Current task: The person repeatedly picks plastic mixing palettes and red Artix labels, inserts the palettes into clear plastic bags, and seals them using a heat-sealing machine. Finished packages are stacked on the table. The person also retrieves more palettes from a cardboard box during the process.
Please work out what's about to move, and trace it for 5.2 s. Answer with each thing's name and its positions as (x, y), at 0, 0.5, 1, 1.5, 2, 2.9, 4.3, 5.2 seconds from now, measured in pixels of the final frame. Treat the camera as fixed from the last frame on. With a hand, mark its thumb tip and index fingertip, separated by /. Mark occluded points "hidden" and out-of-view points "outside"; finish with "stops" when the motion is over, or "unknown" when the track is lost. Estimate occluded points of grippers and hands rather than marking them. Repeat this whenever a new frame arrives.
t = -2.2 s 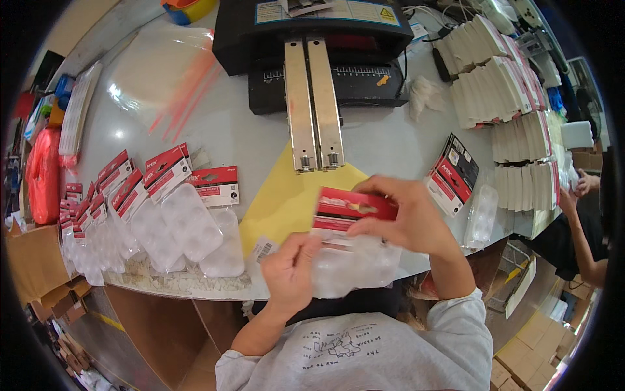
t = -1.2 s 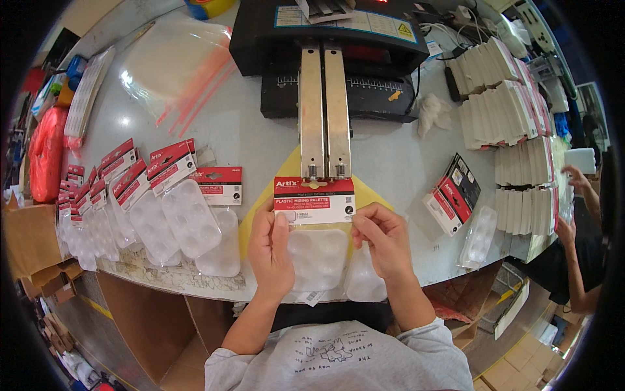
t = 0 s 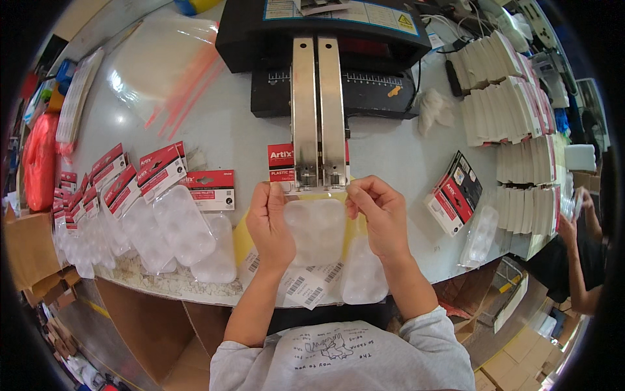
bagged white mixing palette: (314, 233) (207, 251) stops
red Artix header label: (305, 168) (188, 176) stops
bagged white mixing palette: (363, 271) (363, 271) (340, 290) (325, 295) (316, 283) (299, 245) (272, 212) (272, 212)
red Artix header label: (454, 194) (451, 189) (452, 201) (346, 250) (315, 222) (284, 167) (250, 150) (250, 150)
bagged white mixing palette: hidden hidden (378, 289) (378, 289) (378, 289) (378, 289) (330, 297) (314, 254)
red Artix header label: hidden hidden hidden (457, 197) (457, 197) (457, 197) (357, 258) (306, 195)
left hand: (274, 184)/(281, 201) (288, 224)/(268, 213) (318, 243)/(317, 243) (318, 260)/(320, 257) (277, 241)/(284, 239) (245, 189)/(248, 196) (325, 262)/(324, 259) (273, 207)/(279, 224)
right hand: (351, 188)/(346, 194) (432, 206)/(472, 167) (431, 215)/(457, 193) (337, 256)/(367, 243) (360, 243)/(354, 246) (381, 193)/(397, 172) (349, 256)/(354, 238) (351, 211)/(346, 217)

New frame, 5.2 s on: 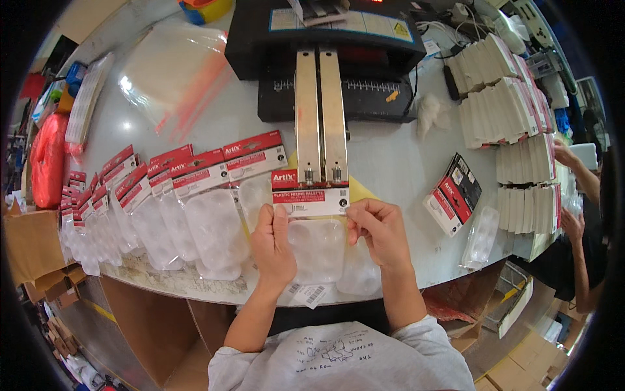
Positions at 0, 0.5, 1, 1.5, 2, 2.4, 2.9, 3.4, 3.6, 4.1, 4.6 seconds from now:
bagged white mixing palette: (256, 198) (256, 198) (256, 198) (256, 198) (256, 198) (256, 198) (256, 198) (256, 198) (256, 198) (227, 214) (125, 208)
red Artix header label: (255, 155) (255, 155) (255, 155) (255, 155) (255, 155) (255, 155) (255, 155) (255, 155) (255, 155) (230, 165) (127, 171)
bagged white mixing palette: (316, 251) (316, 231) (231, 232) (231, 232) (231, 232) (231, 232) (231, 232) (231, 232) (231, 232) hidden hidden
red Artix header label: (310, 195) (306, 169) (210, 180) (210, 180) (210, 180) (210, 180) (210, 180) (210, 180) (210, 180) hidden hidden
bagged white mixing palette: (359, 271) (359, 271) (373, 265) (348, 291) (330, 287) (338, 283) (322, 274) (313, 234) (295, 258) (167, 255) (78, 247)
red Artix header label: (453, 195) (453, 195) (451, 193) (442, 225) (356, 244) (352, 240) (320, 218) (305, 169) (303, 181) (175, 186) (93, 193)
pile of labelled palette packages: (132, 215) (132, 215) (132, 215) (132, 215) (132, 215) (132, 215) (132, 215) (132, 215) (132, 215) (132, 215) (80, 218)
left hand: (278, 206)/(284, 223) (276, 189)/(283, 204) (353, 232)/(340, 220) (338, 254)/(343, 247) (323, 255)/(324, 254) (322, 252)/(321, 252) (280, 240)/(287, 243) (279, 184)/(286, 197) (264, 192)/(271, 207) (240, 237)/(226, 207) (135, 227)/(124, 206)
right hand: (352, 211)/(347, 217) (352, 189)/(345, 194) (429, 220)/(465, 171) (418, 243)/(437, 209) (350, 245)/(360, 230) (346, 248)/(366, 233) (364, 243)/(361, 249) (352, 185)/(346, 190) (365, 189)/(359, 192) (245, 253)/(252, 210) (155, 252)/(141, 214)

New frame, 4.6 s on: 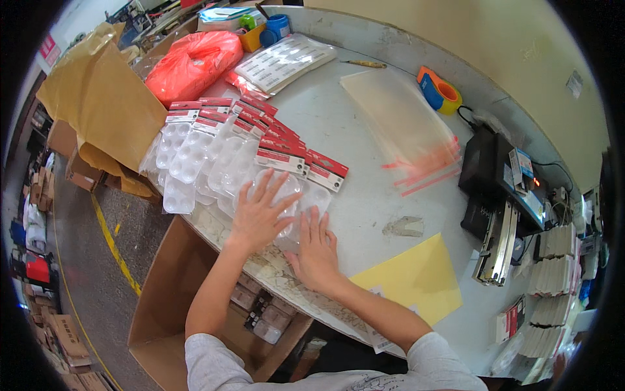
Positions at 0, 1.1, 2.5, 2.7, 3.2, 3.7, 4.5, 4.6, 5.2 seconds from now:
bagged white mixing palette: (508, 354) (502, 347) (443, 342) (451, 350) (442, 351) (440, 340) (445, 311) (445, 311) (390, 278)
red Artix header label: (511, 320) (511, 320) (513, 316) (518, 324) (475, 320) (462, 299) (460, 268) (461, 267) (408, 236)
bagged white mixing palette: hidden hidden hidden (442, 363) (442, 363) (442, 363) (442, 363) (442, 363) (443, 340)
pile of labelled palette packages: (223, 156) (313, 180) stops
left hand: (291, 220)/(299, 195) (338, 227)/(347, 196) (449, 313)/(448, 309) (455, 321)/(456, 318) (450, 325)/(445, 326) (447, 299)/(441, 306) (450, 270)/(442, 284) (448, 269)/(441, 282) (429, 318)/(425, 314)
right hand: (289, 254)/(308, 215) (496, 347)/(505, 352) (494, 327)/(516, 312) (498, 328)/(505, 319) (469, 325)/(474, 316) (473, 318)/(468, 322) (479, 289)/(473, 291) (484, 290)/(477, 291) (492, 325)/(520, 307)

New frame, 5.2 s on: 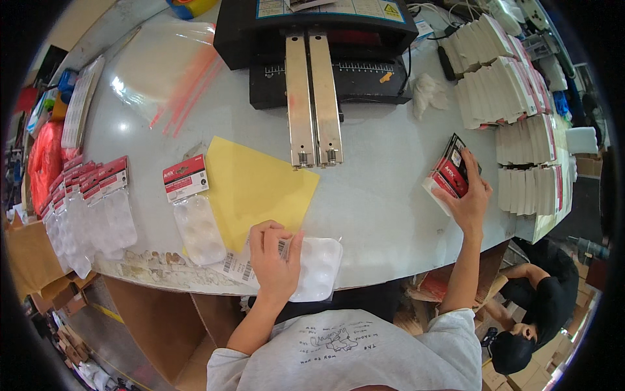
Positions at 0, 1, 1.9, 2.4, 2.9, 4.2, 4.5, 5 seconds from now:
bagged white mixing palette: (199, 230) (199, 230) (199, 230) (199, 230) (199, 230) (199, 230) (207, 209) (105, 213)
red Artix header label: (186, 178) (186, 178) (186, 178) (186, 178) (186, 178) (186, 178) (204, 150) (123, 167)
bagged white mixing palette: (315, 269) (331, 270) (318, 266) (314, 253) (314, 247) (205, 230) (212, 201) (111, 208)
red Artix header label: (448, 174) (352, 220) (321, 208) (311, 192) (305, 184) (183, 179) (208, 160) (113, 159)
bagged white mixing palette: hidden hidden hidden (308, 286) (308, 286) (308, 286) (300, 285) (347, 261)
left hand: (301, 236)/(288, 236) (320, 244)/(323, 237) (282, 226)/(291, 231) (274, 208)/(282, 221) (271, 192)/(279, 213) (173, 200)/(173, 201) (238, 207)/(186, 193) (207, 220)/(173, 191)
right hand: (434, 193)/(466, 154) (345, 234)/(374, 210) (360, 229)/(355, 235) (355, 206)/(352, 214) (353, 188)/(354, 200) (344, 224)/(344, 228) (297, 284)/(291, 252) (333, 281)/(333, 242)

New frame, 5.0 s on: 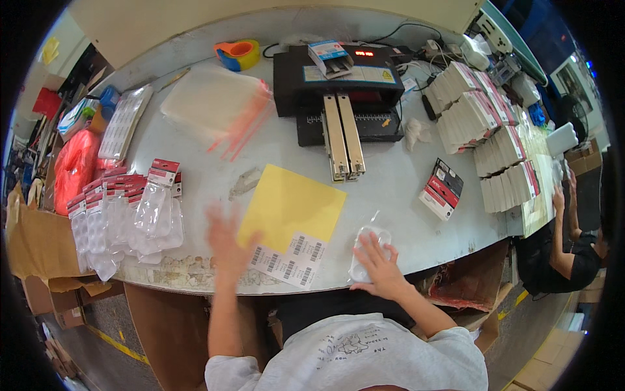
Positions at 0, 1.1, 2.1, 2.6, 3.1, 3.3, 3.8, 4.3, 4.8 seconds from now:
bagged white mixing palette: (369, 254) (344, 247) (340, 250) (352, 250) (362, 246) (368, 247) (363, 249) (354, 244) (353, 239)
red Artix header label: (441, 190) (441, 190) (441, 190) (441, 190) (438, 191) (438, 190) (380, 224) (355, 220) (347, 214)
yellow barcode sticker sheet: (291, 223) (363, 196) (350, 173) (359, 162) stops
left hand: (251, 232)/(224, 205) (330, 253)/(316, 241) (330, 257)/(322, 251) (328, 244)/(321, 243) (340, 235)/(334, 233) (345, 234)/(342, 232) (353, 239)/(356, 241) (329, 235)/(330, 236) (320, 229)/(321, 228)
right hand: (356, 285)/(355, 248) (361, 265)/(364, 225) (365, 186)/(375, 161) (417, 195)/(439, 167) (429, 209)/(451, 173) (431, 205)/(449, 179) (377, 226)/(381, 219) (381, 222)/(382, 215) (380, 231)/(374, 233)

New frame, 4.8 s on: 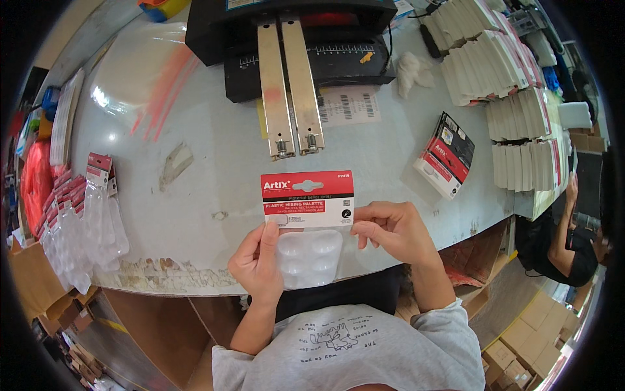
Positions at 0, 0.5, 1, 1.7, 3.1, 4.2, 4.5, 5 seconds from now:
bagged white mixing palette: (308, 258) (309, 264) (302, 215) (150, 227) hidden hidden hidden hidden
red Artix header label: (308, 199) (305, 204) (286, 152) (117, 183) hidden hidden hidden hidden
stack of bagged white palettes: hidden hidden hidden hidden (371, 329) (371, 330) (375, 332) (431, 351)
left hand: (269, 226)/(273, 219) (265, 222)/(275, 229) (257, 174)/(268, 189) (113, 214)/(122, 213) (396, 317)/(422, 311) (395, 319)/(412, 311) (394, 320)/(411, 312) (409, 374)/(447, 331)
right hand: (356, 224)/(348, 223) (350, 219)/(348, 226) (336, 166)/(332, 173) (400, 182)/(392, 192) (352, 311)/(361, 326) (355, 319)/(364, 320) (357, 322)/(366, 324) (416, 372)/(440, 353)

